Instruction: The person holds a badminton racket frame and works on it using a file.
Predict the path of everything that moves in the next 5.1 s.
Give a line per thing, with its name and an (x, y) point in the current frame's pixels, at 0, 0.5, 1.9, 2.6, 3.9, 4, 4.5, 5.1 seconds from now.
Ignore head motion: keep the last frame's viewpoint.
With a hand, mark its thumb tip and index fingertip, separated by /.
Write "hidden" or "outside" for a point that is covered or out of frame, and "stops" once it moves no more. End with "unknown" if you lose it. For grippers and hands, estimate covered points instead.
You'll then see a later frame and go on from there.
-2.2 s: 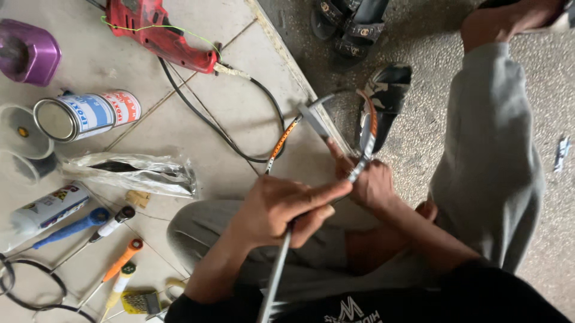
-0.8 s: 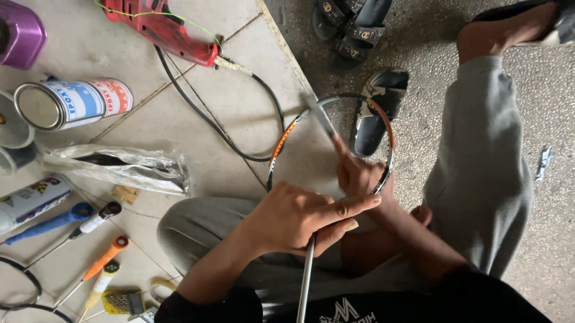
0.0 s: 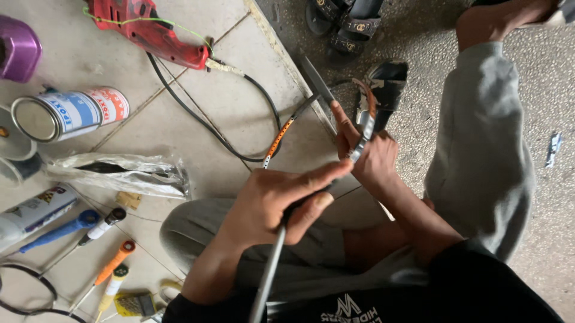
orange and black unstrung badminton racket: (281, 231) (240, 195) (222, 173) (223, 186) (243, 198) (246, 201) (265, 220) (309, 246)
flat metal file with blue handle: (327, 95) (332, 121) (329, 116) (320, 126) (324, 130) (321, 117) (317, 120) (318, 107)
left hand: (325, 195)/(345, 166) (290, 155)/(308, 123) (271, 131)/(287, 99) (270, 149)/(285, 118) (291, 160)/(304, 129) (293, 164)/(308, 134) (311, 185)/(331, 158) (349, 217)/(375, 193)
right hand: (343, 127)/(337, 105) (348, 149)/(343, 127) (348, 141)/(341, 117) (343, 146)/(329, 125) (342, 160)/(331, 136) (340, 146)/(332, 122) (333, 148)/(327, 125) (337, 144)/(325, 116)

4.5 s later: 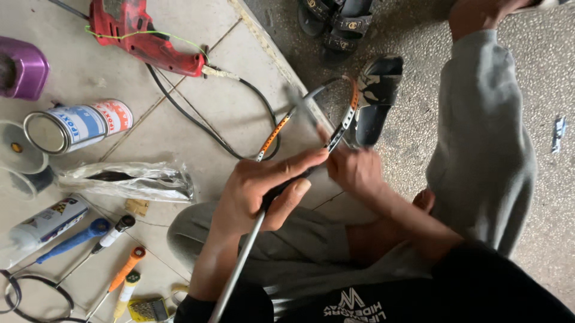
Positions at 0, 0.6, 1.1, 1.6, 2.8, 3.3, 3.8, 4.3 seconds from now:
orange and black unstrung badminton racket: (261, 216) (307, 240) (308, 238) (311, 239) (251, 198) (251, 193) (226, 164) (192, 126)
flat metal file with blue handle: (314, 120) (313, 107) (316, 132) (314, 107) (325, 116) (323, 92) (329, 110) (322, 92)
left hand: (305, 181)/(322, 153) (343, 210)/(367, 185) (343, 212)/(366, 190) (346, 215)/(370, 193) (296, 161)/(311, 123) (297, 154)/(310, 116) (273, 124)/(286, 86) (238, 92)/(250, 56)
right hand: (330, 147)/(323, 125) (335, 143)/(320, 116) (333, 165)/(321, 141) (337, 139)/(321, 116) (343, 147)/(339, 125) (340, 121)/(334, 100) (354, 136)/(342, 113) (352, 118)/(334, 95)

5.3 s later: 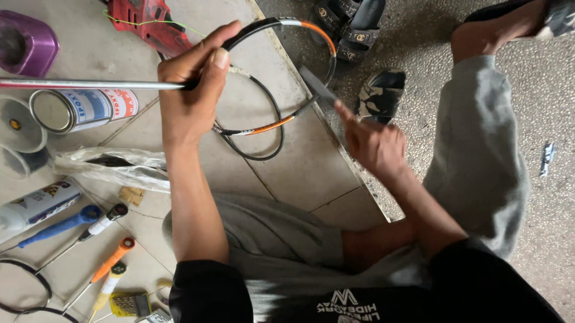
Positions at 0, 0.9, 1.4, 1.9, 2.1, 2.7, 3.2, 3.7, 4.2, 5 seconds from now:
orange and black unstrung badminton racket: (178, 86) (151, 71) (154, 70) (151, 69) (154, 70) (151, 68) (160, 75) (140, 102) (110, 111) (149, 76)
flat metal file with blue handle: (330, 98) (317, 119) (320, 92) (324, 115) (324, 96) (319, 122) (321, 111) (386, 105) (406, 92) (344, 115)
left hand: (223, 53)/(234, 24) (180, 39)/(192, 21) (179, 41)/(190, 24) (179, 38)/(188, 22) (181, 41)/(192, 24) (180, 37)/(192, 20) (189, 39)/(201, 21) (161, 60)/(187, 73) (122, 59)/(128, 18) (192, 42)/(205, 24)
right hand: (349, 121)/(342, 95) (338, 143)/(330, 120) (342, 113)/(330, 94) (352, 136)/(336, 116) (349, 115)/(337, 96) (351, 142)/(333, 126) (352, 131)/(337, 113) (396, 131)/(393, 115) (407, 112)/(391, 106) (365, 142)/(354, 123)

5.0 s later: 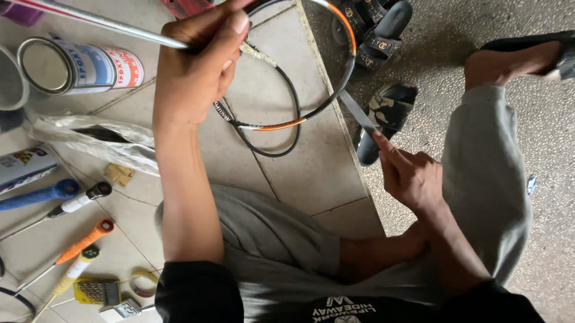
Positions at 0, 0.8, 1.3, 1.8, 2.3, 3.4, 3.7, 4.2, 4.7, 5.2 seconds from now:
orange and black unstrung badminton racket: (181, 46) (216, 28) (193, 14) (195, 20) (225, 42) (230, 54) (217, 53) (261, 69) (289, 76) (300, 76)
flat metal file with blue handle: (366, 123) (372, 130) (337, 107) (340, 125) (341, 138) (340, 132) (346, 137) (345, 117) (346, 113) (343, 139)
left hand: (241, 16)/outside (246, 18)/(230, 20) (225, 13)/(202, 12) (224, 13)/(202, 14) (251, 28)/(225, 27) (258, 39)/(227, 37) (240, 36)/(212, 35) (279, 54)/(259, 50) (310, 59)/(293, 53) (319, 64)/(306, 55)
right hand: (383, 154)/(376, 133) (386, 158)/(382, 139) (371, 129)/(350, 109) (372, 145)/(353, 133) (361, 157)/(349, 143) (364, 146)/(348, 135) (372, 159)/(356, 142) (373, 142)/(357, 123) (372, 138)/(359, 117) (362, 167)/(354, 147)

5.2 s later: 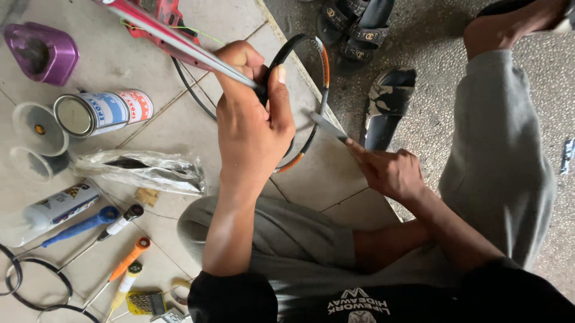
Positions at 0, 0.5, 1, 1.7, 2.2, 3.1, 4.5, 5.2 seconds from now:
orange and black unstrung badminton racket: (257, 87) (257, 84) (272, 92) (274, 101) (264, 97) (183, 81) (169, 83) (171, 86)
flat metal file with blue handle: (338, 134) (335, 105) (332, 123) (327, 118) (338, 137) (333, 120) (332, 130) (327, 114)
left hand: (272, 74)/(257, 69) (270, 69)/(256, 62) (290, 77)/(278, 76) (292, 88)/(284, 83) (284, 84)/(271, 75) (204, 69)/(183, 67) (190, 74)/(175, 74) (191, 76)/(175, 77)
right hand: (361, 157)/(349, 140) (366, 118)/(347, 105) (355, 145)/(345, 129) (350, 141)/(338, 121) (367, 162)/(349, 143) (356, 134)/(376, 148) (361, 142)/(341, 133) (358, 130)/(339, 114)

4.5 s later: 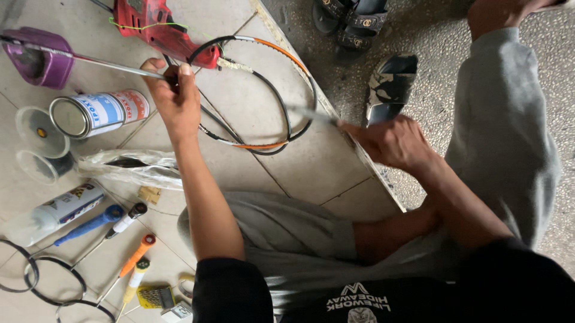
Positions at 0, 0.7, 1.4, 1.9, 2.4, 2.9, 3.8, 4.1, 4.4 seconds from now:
orange and black unstrung badminton racket: (162, 77) (163, 80) (113, 117) outside outside outside outside outside outside
flat metal file with blue handle: (329, 119) (323, 104) (389, 104) (461, 210) outside (538, 311) (485, 227) (488, 214) (409, 117)
left hand: (182, 68)/(167, 68) (182, 69)/(166, 71) (138, 105)/(137, 100) (204, 300)/(207, 304) outside outside outside outside (218, 308)/outside
right hand: (359, 131)/(338, 122) (355, 119)/(335, 103) (388, 135)/(381, 128) (373, 264)/(414, 259) outside outside (430, 281)/(435, 258) (427, 260)/(434, 244) (385, 147)/(398, 143)

